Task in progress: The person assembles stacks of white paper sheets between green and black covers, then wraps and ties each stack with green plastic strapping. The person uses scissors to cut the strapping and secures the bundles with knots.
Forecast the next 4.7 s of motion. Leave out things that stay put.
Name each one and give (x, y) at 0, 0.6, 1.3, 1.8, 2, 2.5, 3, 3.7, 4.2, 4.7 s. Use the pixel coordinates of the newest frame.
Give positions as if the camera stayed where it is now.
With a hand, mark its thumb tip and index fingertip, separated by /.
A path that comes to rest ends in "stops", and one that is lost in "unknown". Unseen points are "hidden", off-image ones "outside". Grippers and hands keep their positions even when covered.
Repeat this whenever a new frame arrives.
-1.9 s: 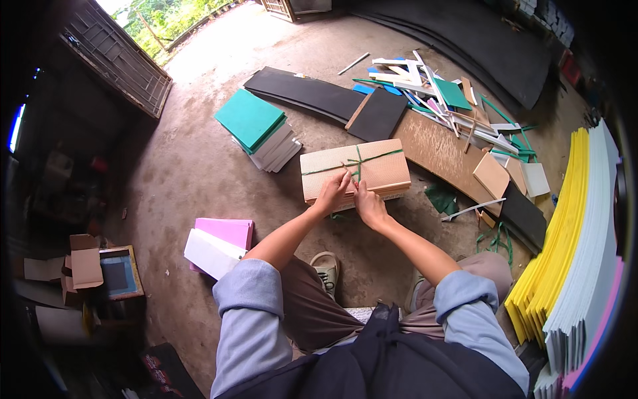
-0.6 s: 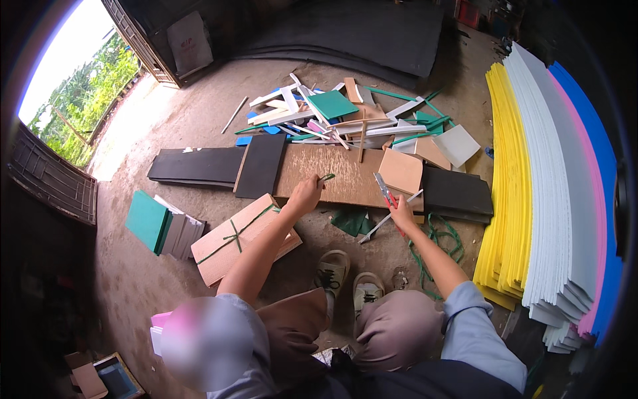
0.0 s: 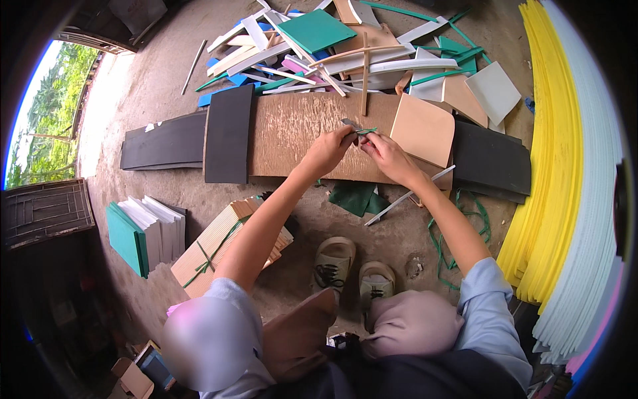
tan sheet bundle tied with green strapping: (221, 249) (221, 249) (221, 249) (227, 250) (227, 251) (228, 252) (216, 271) (150, 317) (157, 294) (160, 297)
red utility knife: (363, 135) (377, 146) stops
short green strapping offcut: (365, 132) (391, 84) hidden hidden hidden hidden hidden hidden hidden hidden
left hand: (354, 138)/(353, 140) (333, 89)/(331, 86) (198, 219)/(194, 209) (213, 259)/(204, 253) (214, 249)/(206, 245) (216, 247)/(206, 242) (209, 271)/(194, 266) (142, 322)/(145, 323) (160, 296)/(157, 303) (147, 280)/(124, 270)
right hand: (365, 147)/(364, 136) (439, 84)/(440, 86) (238, 176)/(238, 170) (236, 231)/(231, 218) (229, 230)/(222, 223) (227, 235)/(217, 227) (211, 266)/(217, 250) (132, 310)/(145, 307) (158, 300)/(152, 286) (215, 249)/(221, 237)

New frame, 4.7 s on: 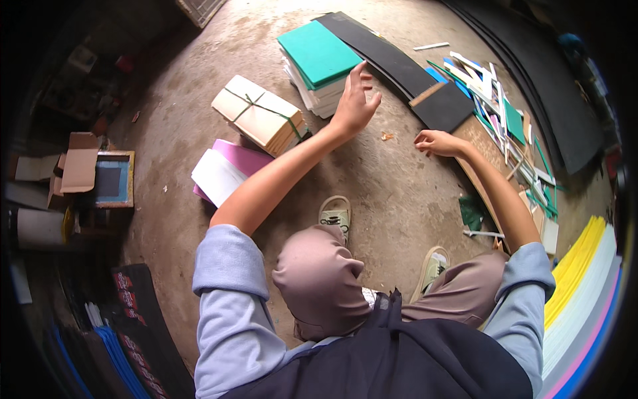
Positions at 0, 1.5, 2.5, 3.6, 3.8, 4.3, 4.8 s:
long green plastic strap: hidden (512, 267) (444, 170) (405, 103) (385, 125) (384, 152) (375, 147)
left hand: (381, 95)/(365, 65) (525, 232)/(525, 237) (386, 99)/(380, 95) (221, 93)/(223, 101) (266, 119)/(263, 128) (307, 187)/(300, 175) (317, 118)/(314, 112)
right hand: (416, 145)/(416, 144) (519, 243)/(515, 243) (509, 176)/(507, 177) (500, 94)/(497, 99) (473, 99)/(476, 103) (428, 170)/(432, 173) (396, 94)/(398, 84)

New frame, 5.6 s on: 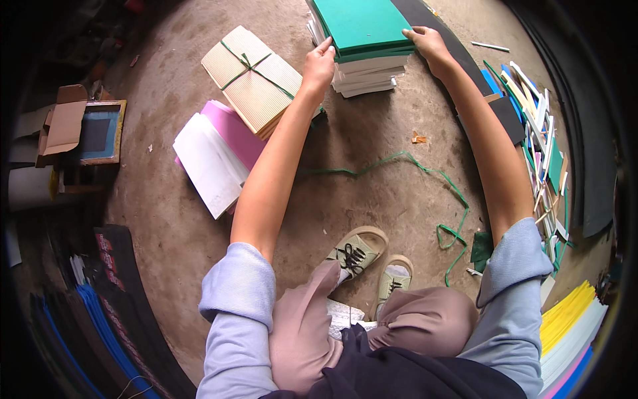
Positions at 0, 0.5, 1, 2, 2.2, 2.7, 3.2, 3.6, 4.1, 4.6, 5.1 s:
stack of green cover sheets: (363, 23) (354, 12) (453, 138) (467, 172) (446, 185) (428, 176) (415, 176) (410, 179) stops
left hand: (322, 45)/(319, 35) (343, 36)/(321, 40) (392, 181)/(380, 150) (413, 178)/(416, 146) (399, 192)/(402, 161) (406, 177)/(389, 141) (385, 167)/(377, 136) (337, 62)/(310, 53) (329, 43)/(323, 38) (325, 54)/(325, 52) (337, 37)/(330, 49)
right hand: (393, 27)/(400, 25) (400, 32)/(411, 30) (457, 141)/(484, 113) (439, 188)/(461, 160) (425, 195)/(436, 173) (429, 165)/(442, 157) (423, 162)/(443, 155) (395, 46)/(404, 44) (394, 27)/(400, 29) (388, 44)/(400, 41) (394, 33)/(411, 37)

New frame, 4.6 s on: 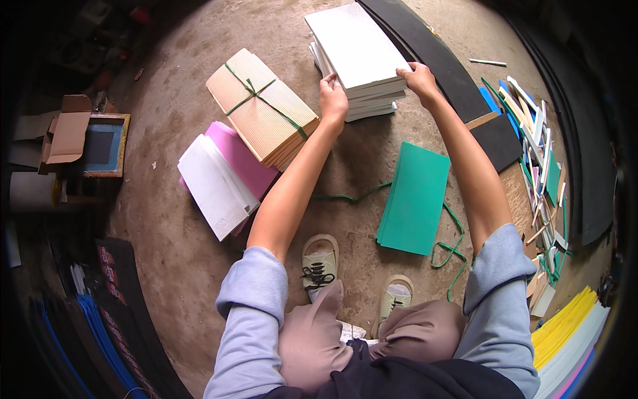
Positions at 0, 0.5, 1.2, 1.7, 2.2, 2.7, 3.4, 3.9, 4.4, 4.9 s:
batch of white sheets: (356, 47) (368, 46) (434, 186) (431, 191) (417, 194) (412, 203) stops
batch of white sheets: hidden hidden (363, 60) (363, 60) (363, 60) (363, 60) (365, 54) (361, 62) (371, 59) (407, 82)
left hand: (336, 80)/(336, 77) (350, 65)/(342, 75) (386, 181)/(379, 167) (412, 205)/(395, 176) (402, 211)/(384, 180) (366, 120)/(342, 102) (350, 102)/(339, 86) (350, 107)/(339, 105) (356, 88)/(345, 91) (387, 127)/(366, 115)
right hand: (397, 70)/(408, 67) (405, 62)/(420, 64) (434, 198)/(466, 176) (449, 200)/(450, 191) (432, 205)/(452, 193) (423, 110)/(431, 101) (403, 79)/(408, 80) (391, 85)/(406, 82) (405, 87)/(413, 86) (432, 98)/(435, 96)

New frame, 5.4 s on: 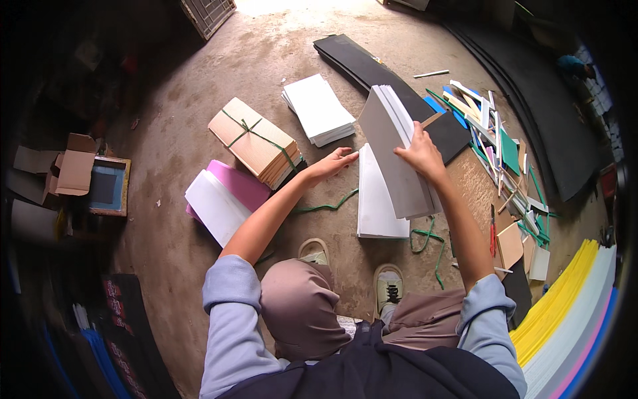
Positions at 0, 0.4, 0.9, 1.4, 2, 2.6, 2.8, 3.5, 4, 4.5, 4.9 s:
batch of white sheets: (401, 150) (393, 177) (400, 172) (397, 174) (387, 194) (388, 208) (388, 208) (388, 208) (388, 208) (388, 208) hidden
batch of white sheets: (318, 107) (318, 107) (318, 107) (318, 107) (318, 107) (318, 107) (318, 107) (322, 106) (385, 113) (412, 169) (393, 195)
left hand: (357, 153)/(351, 150) (356, 171)/(336, 157) (387, 195)/(385, 160) (388, 175)/(370, 162) (370, 193)/(354, 184) (322, 143)/(302, 142) (316, 145)/(302, 143) (309, 129)/(318, 131) (365, 126)/(370, 127) (354, 158)/(352, 156) (378, 186)/(364, 168)
right hand: (396, 152)/(417, 125) (391, 181)/(415, 152) (407, 199)/(423, 167) (411, 181)/(420, 175) (400, 195)/(426, 182) (355, 118)/(356, 117) (349, 120)/(351, 120) (354, 110)/(357, 108) (398, 113)/(409, 83) (413, 168)/(425, 132) (408, 195)/(424, 179)

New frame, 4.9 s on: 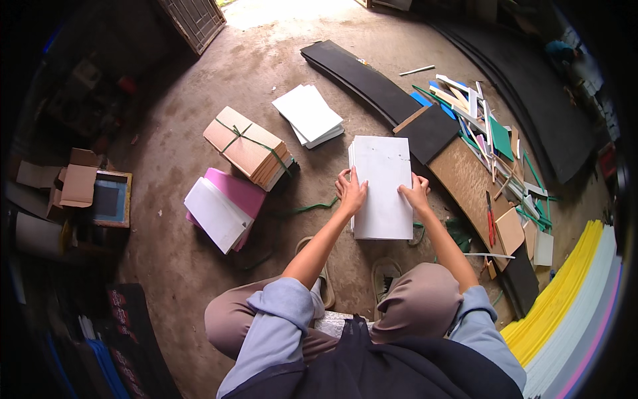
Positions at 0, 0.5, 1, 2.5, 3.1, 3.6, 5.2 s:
batch of white sheets: (308, 114) (308, 114) (305, 114) (387, 184) (387, 196) (387, 196) hidden
batch of white sheets with black backing: hidden hidden hidden (312, 116) (312, 116) (309, 113) (408, 92)
left hand: (367, 180)/(352, 164) (326, 147)/(308, 146) (310, 136)/(298, 142) (372, 183)/(352, 168) (318, 149)/(307, 146) (309, 138)/(305, 140) (391, 143)/(378, 126)
right hand: (398, 187)/(412, 171) (358, 124)/(364, 112) (334, 128)/(339, 120) (414, 188)/(416, 175) (354, 121)/(355, 116) (332, 120)/(342, 123) (426, 105)/(441, 94)

